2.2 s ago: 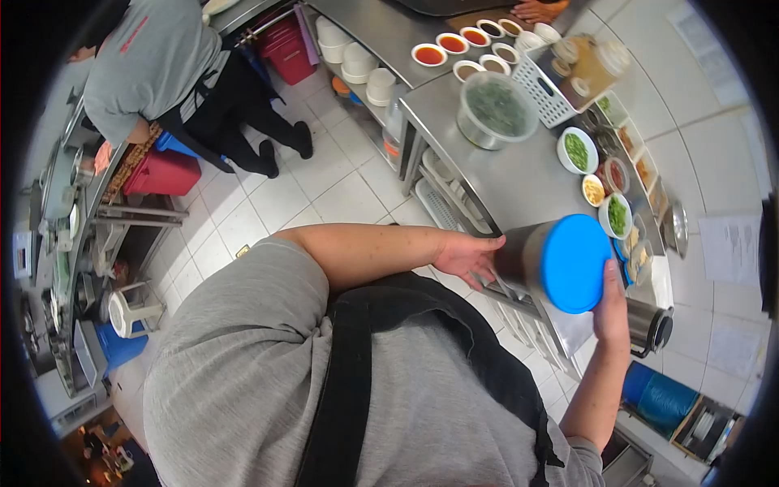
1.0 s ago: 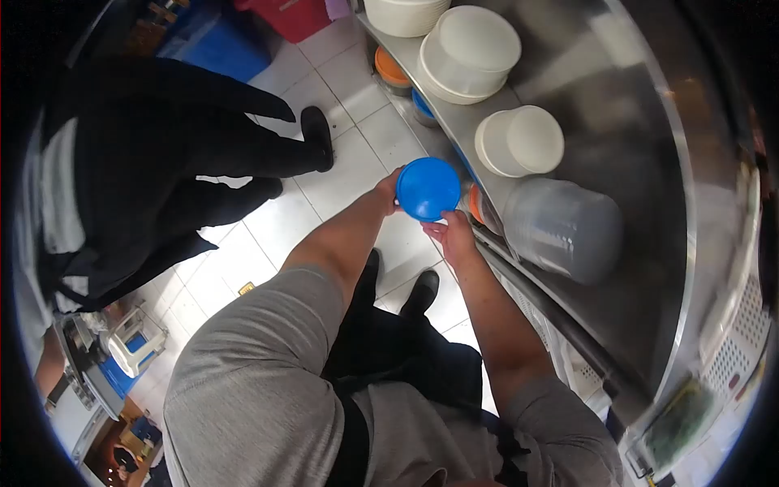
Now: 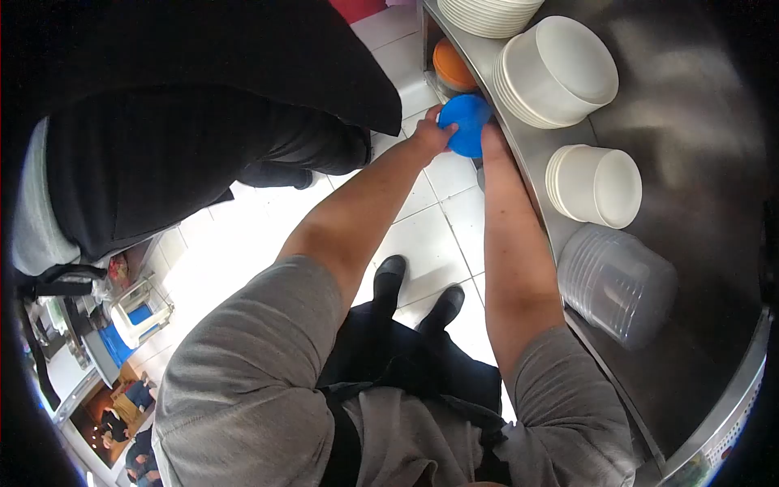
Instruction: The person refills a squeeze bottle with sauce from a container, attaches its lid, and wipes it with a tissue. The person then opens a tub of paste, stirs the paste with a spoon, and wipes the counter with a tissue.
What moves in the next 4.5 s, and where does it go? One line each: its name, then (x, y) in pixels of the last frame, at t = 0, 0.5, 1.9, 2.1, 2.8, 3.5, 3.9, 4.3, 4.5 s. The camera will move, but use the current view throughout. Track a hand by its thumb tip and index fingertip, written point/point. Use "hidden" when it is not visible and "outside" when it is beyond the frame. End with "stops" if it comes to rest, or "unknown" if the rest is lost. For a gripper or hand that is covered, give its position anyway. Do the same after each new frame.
clear tub of red sauce: (461, 131) (411, 302) hidden hidden hidden hidden hidden hidden hidden
round blue lid: (465, 125) (410, 287) hidden hidden hidden outside outside stops
left hand: (457, 124)/(442, 107) (400, 297)/(382, 255) unknown
right hand: (484, 112)/(502, 110) (447, 272)/(454, 284) unknown

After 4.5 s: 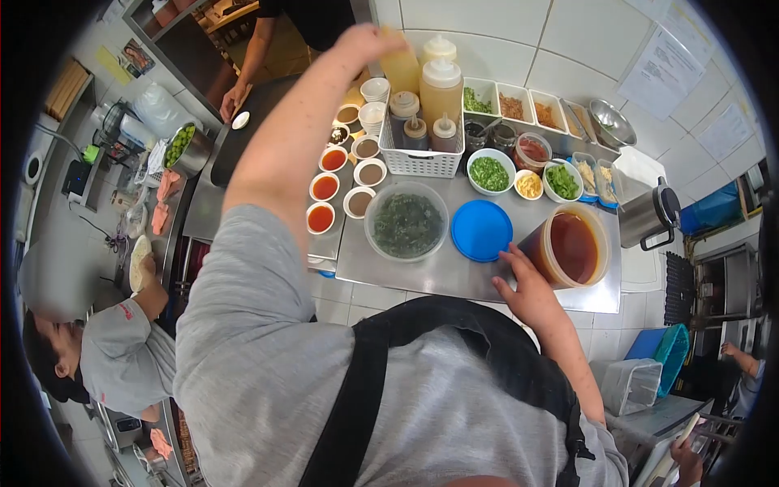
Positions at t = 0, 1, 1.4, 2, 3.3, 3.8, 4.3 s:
translucent squeeze bottle: (400, 66) (460, 289) (449, 324) (478, 341) (473, 318) (484, 325) (476, 396)
squeeze bottle nozzle cap: (389, 37) (492, 263) (463, 305) (495, 277) (496, 297) (503, 307) (497, 369)
left hand: (400, 49)/(383, 42) (472, 301)/(444, 247) (475, 341)/(462, 279) (502, 346)/(517, 291) (482, 330)/(469, 276) (485, 330)/(473, 284) (466, 394)/(496, 363)
right hand: (498, 282)/(503, 254) (455, 286)/(469, 239) (439, 315)/(439, 299) (479, 276)/(475, 247) (502, 311)/(497, 279) (506, 306)/(498, 270) (522, 369)/(507, 374)

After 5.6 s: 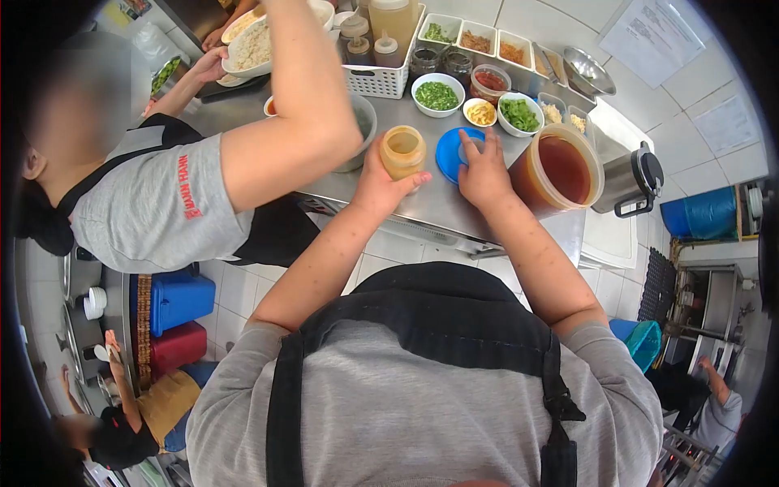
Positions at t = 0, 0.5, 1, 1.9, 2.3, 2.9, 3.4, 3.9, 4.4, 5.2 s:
clear tub of red sauce: (556, 172) (556, 172) (556, 172) (557, 177) (571, 191) (558, 191) (574, 180) (549, 169) (535, 169) (533, 163)
translucent squeeze bottle: (403, 155) (449, 174) stops
left hand: (425, 178)/(392, 137) (417, 187)/(354, 161) (429, 188)/(369, 164) (544, 252)/(518, 183) (547, 242)/(510, 174) (538, 253)/(517, 166) (561, 255)/(533, 157) (553, 247)/(540, 179) (545, 237)/(529, 175) (551, 239)/(503, 146)
right hand: (466, 165)/(465, 137) (699, 386)/(687, 380) (722, 374)/(700, 361) (582, 138)/(547, 137) (594, 216)/(587, 182) (554, 249)/(565, 180) (571, 252)/(572, 169) (561, 240)/(569, 150) (554, 231)/(560, 145) (561, 223)/(565, 137)

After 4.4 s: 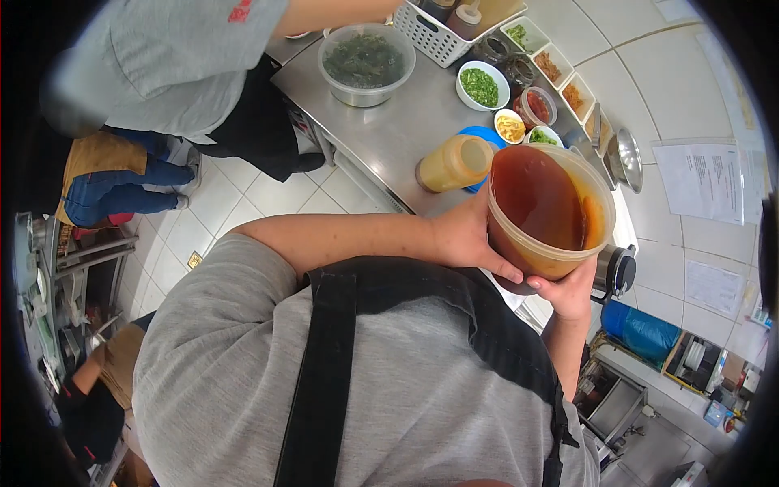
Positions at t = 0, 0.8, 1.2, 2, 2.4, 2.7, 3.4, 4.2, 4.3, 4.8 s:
clear tub of red sauce: (547, 217) (555, 213) (563, 216) (558, 222) (556, 222) (555, 221) (561, 220) (563, 221) stops
left hand: (513, 279)/(531, 215) (519, 286)/(525, 174) (528, 292)/(529, 173) (530, 299)/(532, 192) (531, 295)/(546, 219) (532, 294)/(548, 215) (535, 292)/(549, 206) (541, 293)/(545, 199) (541, 293)/(546, 197) (536, 297)/(548, 191)
right hand: (526, 280)/(574, 207) (540, 279)/(586, 204) (545, 285)/(595, 206) (548, 287)/(597, 205) (552, 286)/(600, 201) unknown

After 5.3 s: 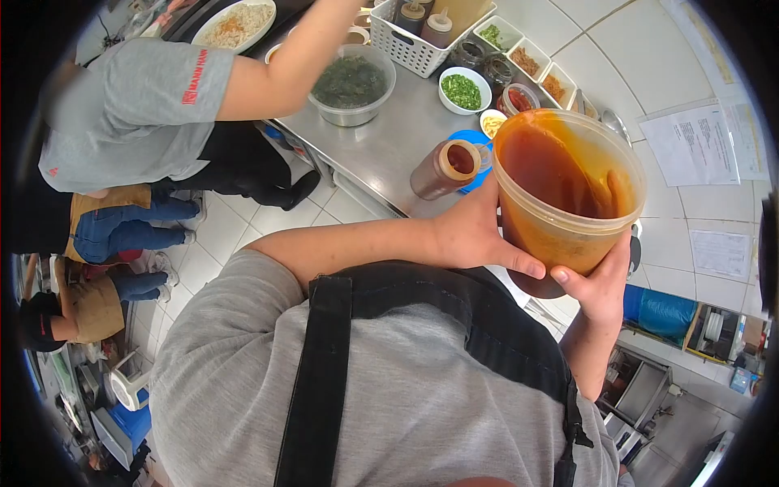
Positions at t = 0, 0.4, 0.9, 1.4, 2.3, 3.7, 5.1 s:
clear tub of red sauce: (565, 197) (541, 203) (510, 214) (536, 241) (553, 236) stops
translucent squeeze bottle: (446, 169) (446, 169) (446, 169) (446, 169) (433, 161) (422, 131) (422, 131)
squeeze bottle nozzle cap: (482, 157) (482, 157) (482, 157) (482, 157) (482, 155) (474, 148) (469, 144)
left hand: (534, 281)/(531, 166) (508, 272)/(527, 198) (483, 271)/(512, 221) (501, 277)/(507, 197) (434, 195)/(441, 118) unknown
right hand: (552, 266)/(602, 182) (520, 262)/(577, 190) (492, 266)/(555, 206) (513, 282)/(540, 235) (473, 169)/(490, 143) (468, 148)/(486, 123) (448, 154)/(461, 124)

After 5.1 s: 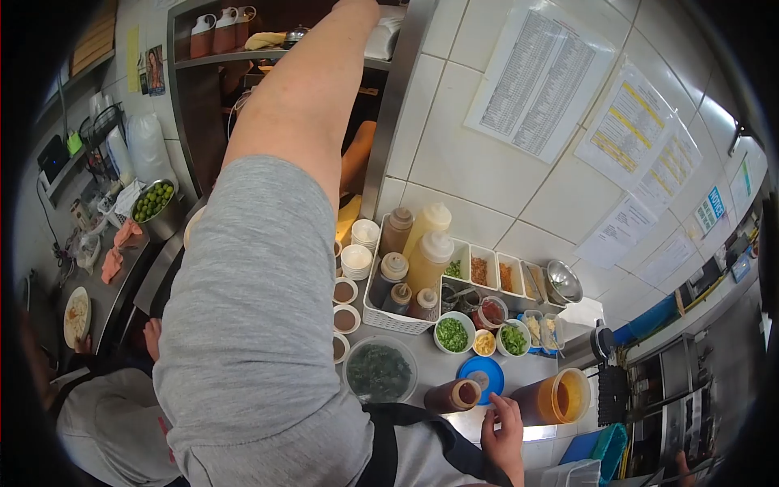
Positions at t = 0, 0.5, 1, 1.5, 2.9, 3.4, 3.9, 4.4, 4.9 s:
white tissue: hidden (376, 13) (360, 13) (508, 450) (478, 383) (476, 385) (474, 390) (478, 381) (481, 387)
left hand: (371, 11)/(363, 11) (360, 3)/(352, 7) outside (522, 440)/(539, 430) (474, 411)/(459, 375) (462, 425)/(447, 371) (465, 422)/(460, 380) (460, 419)/(446, 367) (469, 407)/(453, 371)
right hand: (489, 415)/(492, 397) (489, 415)/(487, 399) (496, 413)/(495, 399) (522, 428)/(520, 396) (490, 382)/(478, 377) stops

